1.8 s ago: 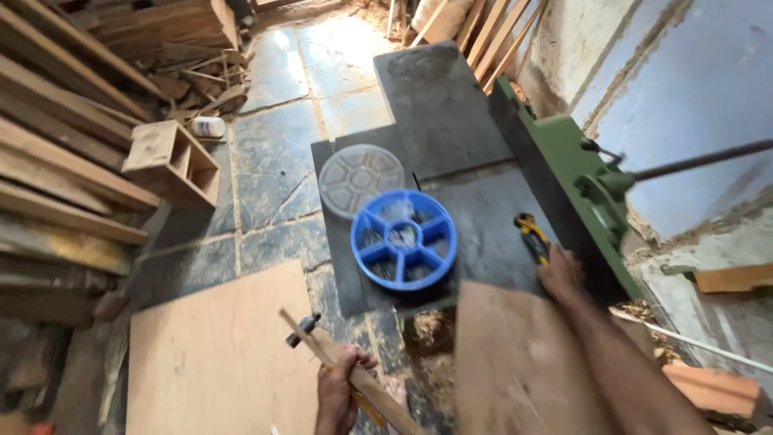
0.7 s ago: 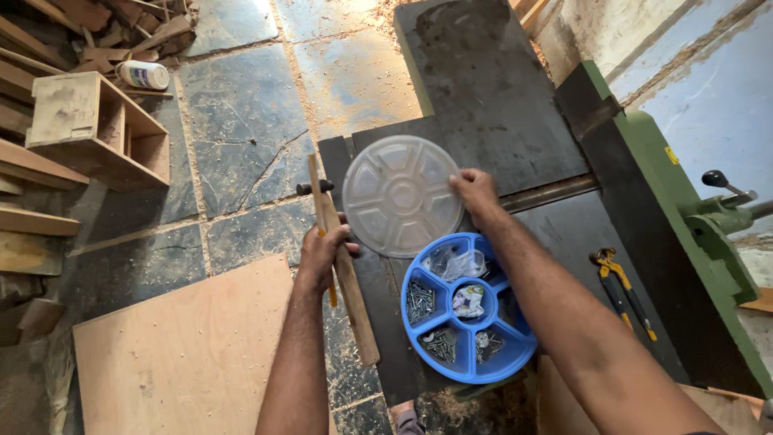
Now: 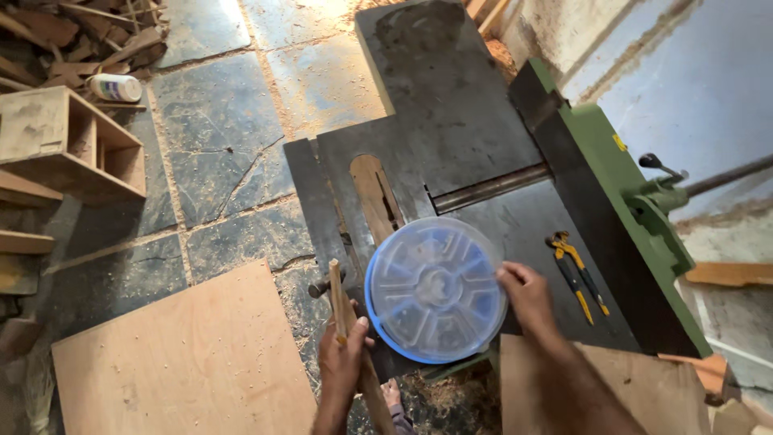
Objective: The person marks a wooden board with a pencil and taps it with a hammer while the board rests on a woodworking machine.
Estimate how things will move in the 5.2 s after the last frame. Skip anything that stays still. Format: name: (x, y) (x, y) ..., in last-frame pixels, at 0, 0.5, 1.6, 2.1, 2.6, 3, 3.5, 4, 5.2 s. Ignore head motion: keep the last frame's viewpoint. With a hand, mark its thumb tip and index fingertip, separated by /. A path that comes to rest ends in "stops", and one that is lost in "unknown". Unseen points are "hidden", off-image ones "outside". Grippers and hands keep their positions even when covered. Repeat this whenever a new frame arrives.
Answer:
clear round plastic lid: (436, 286) (426, 280) (421, 296) (418, 299) (422, 300) (420, 298) (421, 297) (368, 167) (316, 145)
blue round compartment container: (432, 296) (432, 296) (421, 303) (418, 307) (422, 304) (421, 303) (420, 303) (370, 174) (313, 151)
wooden-handled hammer: (360, 362) (369, 362) (358, 365) (355, 372) (360, 374) (365, 372) (364, 373) (340, 383) (316, 288)
thin yellow and bare-wood stick: (338, 308) (340, 306) (331, 314) (327, 322) (335, 323) (335, 330) (328, 326) (314, 360) (326, 242)
left hand: (362, 321)/(351, 305) (370, 320)/(369, 328) (361, 329)/(357, 333) (365, 338)/(360, 336) (372, 345)/(368, 341) (372, 340)/(367, 340) (368, 338)/(368, 340) (350, 370)/(346, 363) (332, 254)/(316, 257)
right hand: (499, 272)/(500, 263) (464, 256)/(472, 224) (449, 277)/(471, 247) (454, 276)/(467, 252) (462, 279)/(470, 249) (419, 298)/(433, 257) (425, 380)/(430, 315) (354, 233)/(374, 182) outside

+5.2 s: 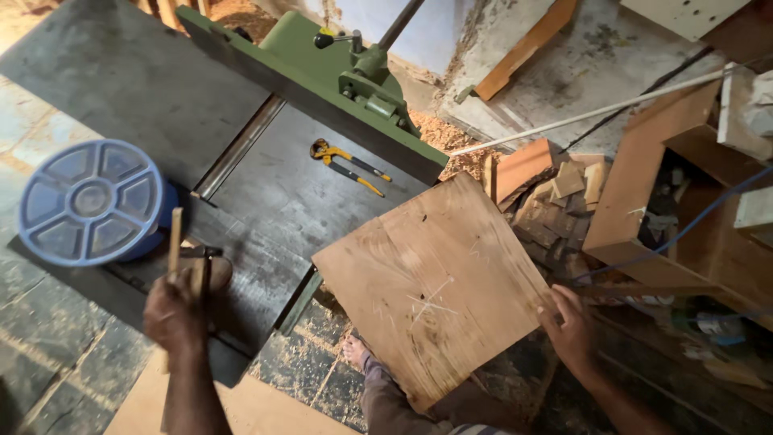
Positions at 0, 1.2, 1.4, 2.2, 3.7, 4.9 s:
thin yellow and bare-wood stick: (173, 266) (461, 315) (459, 318) (470, 296) (488, 242) (491, 240)
left hand: (184, 272)/(175, 283) (450, 311)/(441, 292) (446, 312)/(438, 294) (489, 337)/(487, 331) (444, 269)/(440, 264) (447, 265)/(444, 261)
right hand: (539, 309)/(550, 289) (505, 340)/(488, 355) (516, 341)/(496, 351) (489, 357)/(481, 355) (528, 212)/(523, 215) (535, 208)/(530, 213)

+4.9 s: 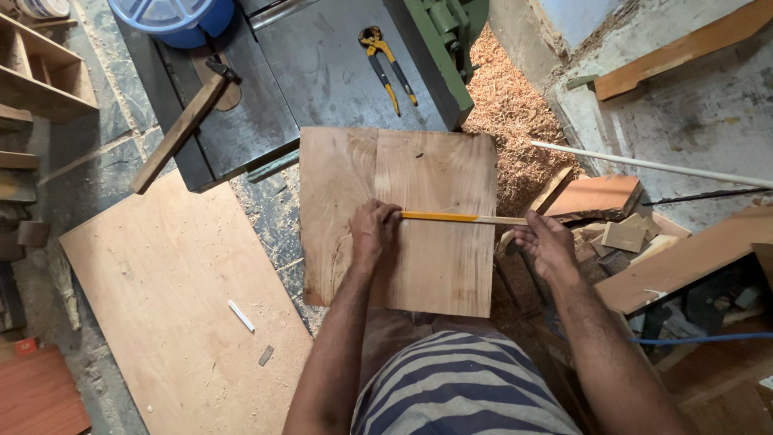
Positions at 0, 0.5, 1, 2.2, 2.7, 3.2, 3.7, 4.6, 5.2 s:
wooden-handled hammer: (180, 128) (180, 128) (180, 128) (180, 128) (180, 128) (203, 132) (228, 116) (325, 207) (370, 200)
thin yellow and bare-wood stick: (461, 219) (463, 218) (465, 218) (372, 236) (201, 234) (197, 232) (259, 199) (297, 183) (309, 146)
left hand: (399, 214)/(398, 209) (399, 218)/(399, 213) (401, 219)/(399, 212) (301, 214)/(309, 210) (199, 217)/(198, 207) (195, 237)/(200, 222) (254, 204)/(264, 192) (294, 189)/(306, 174) (302, 150)/(305, 145)
right hand: (531, 215)/(527, 219) (531, 216)/(527, 213) (531, 219)/(529, 215) (445, 247)/(446, 245) (245, 188)/(259, 197) (181, 142)/(202, 137) (235, 142)/(252, 102) (334, 229)/(346, 204) (369, 225)/(393, 206)

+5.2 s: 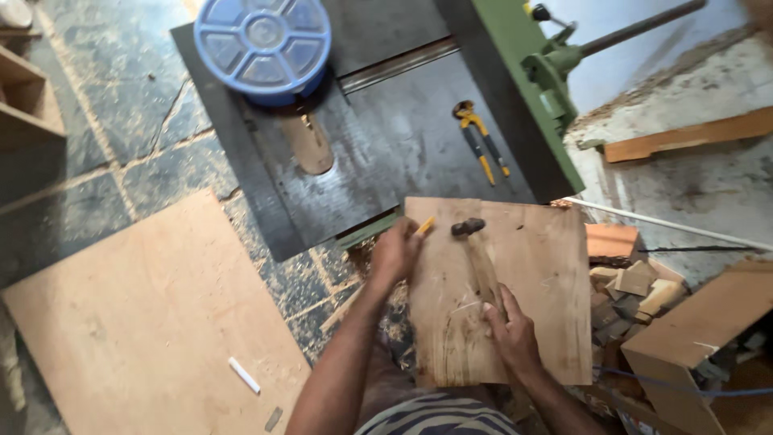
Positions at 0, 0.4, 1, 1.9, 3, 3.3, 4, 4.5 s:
wooden-handled hammer: (487, 284) (515, 250) (496, 236) (502, 235) (550, 345) (612, 337) (612, 296) (605, 294)
thin yellow and bare-wood stick: (423, 230) (453, 199) (451, 197) (451, 193) (492, 288) (534, 305) (538, 285) (537, 283)
left hand: (418, 234)/(414, 227) (454, 208)/(449, 209) (449, 202)/(448, 207) (451, 201)/(446, 201) (474, 241)/(453, 223) (481, 272)/(466, 260) (484, 283)/(481, 278) (485, 284)/(483, 279)
right hand: (488, 308)/(499, 286) (507, 272)/(525, 241) (490, 254)/(500, 224) (492, 255)/(506, 224) (534, 349)/(529, 336) (593, 329)/(592, 318) (595, 282)/(589, 283) (589, 280)/(586, 281)

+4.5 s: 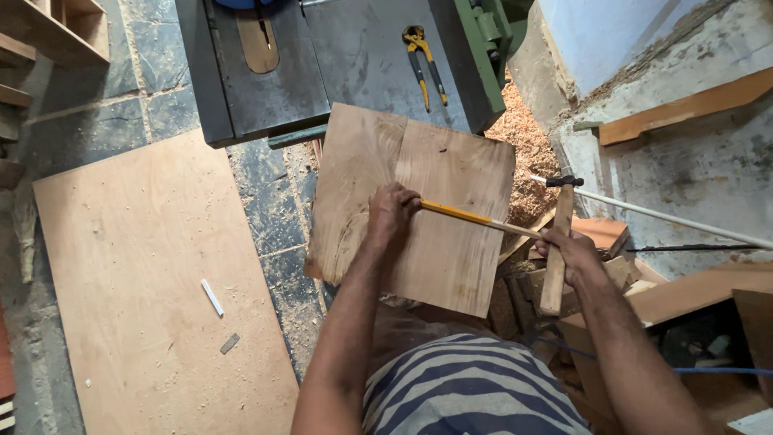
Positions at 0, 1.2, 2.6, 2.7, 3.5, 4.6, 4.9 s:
wooden-handled hammer: (558, 247) (508, 244) (427, 242) (426, 242) (424, 242) (438, 280) (447, 276)
thin yellow and bare-wood stick: (482, 220) (468, 220) (470, 219) (472, 217) (473, 220) (487, 225) (464, 218)
left hand: (419, 202)/(417, 197) (408, 204)/(409, 198) (401, 199)/(401, 194) (401, 200)/(401, 195) (400, 200)/(399, 196) (346, 219)/(327, 193) (359, 218)/(345, 193)
right hand: (547, 233)/(546, 237) (500, 267)/(509, 280) (429, 269)/(444, 264) (426, 270)/(441, 264) (426, 274)/(441, 263) (432, 298)/(446, 276) (504, 235)/(513, 223)

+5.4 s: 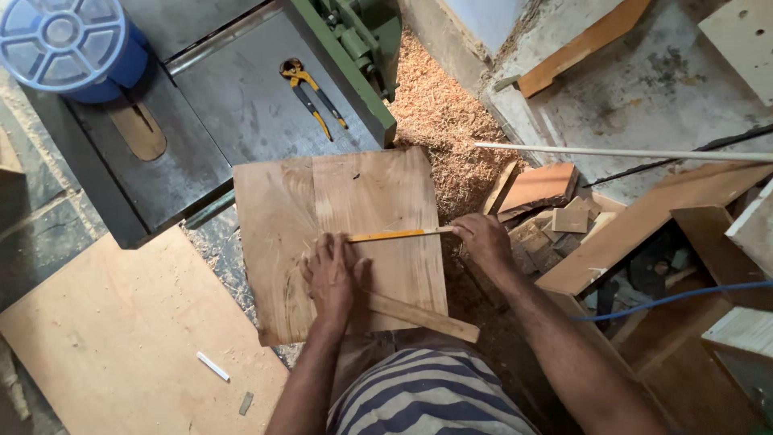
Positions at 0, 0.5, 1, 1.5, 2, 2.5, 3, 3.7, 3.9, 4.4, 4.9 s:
yellow and black pincers: (312, 97) (312, 97) (312, 97) (312, 97) (312, 97) (340, 100) (354, 248) (485, 206) (476, 206) (474, 208) (485, 205)
left hand: (364, 260)/(339, 233) (372, 261)/(345, 232) (368, 262)/(344, 231) (335, 253)/(319, 231) (285, 250)/(271, 232) (268, 237)/(251, 214) (356, 274)/(348, 245) (423, 233)/(427, 223) stops
right hand: (453, 231)/(455, 224) (455, 234)/(455, 229) (456, 222)/(458, 216) (473, 231)/(481, 214) (356, 154)/(357, 138) (357, 132)/(366, 127) (413, 294)/(379, 252) (489, 207)/(490, 177) (479, 207)/(477, 179) (477, 192)/(473, 194) (508, 179)/(502, 189)

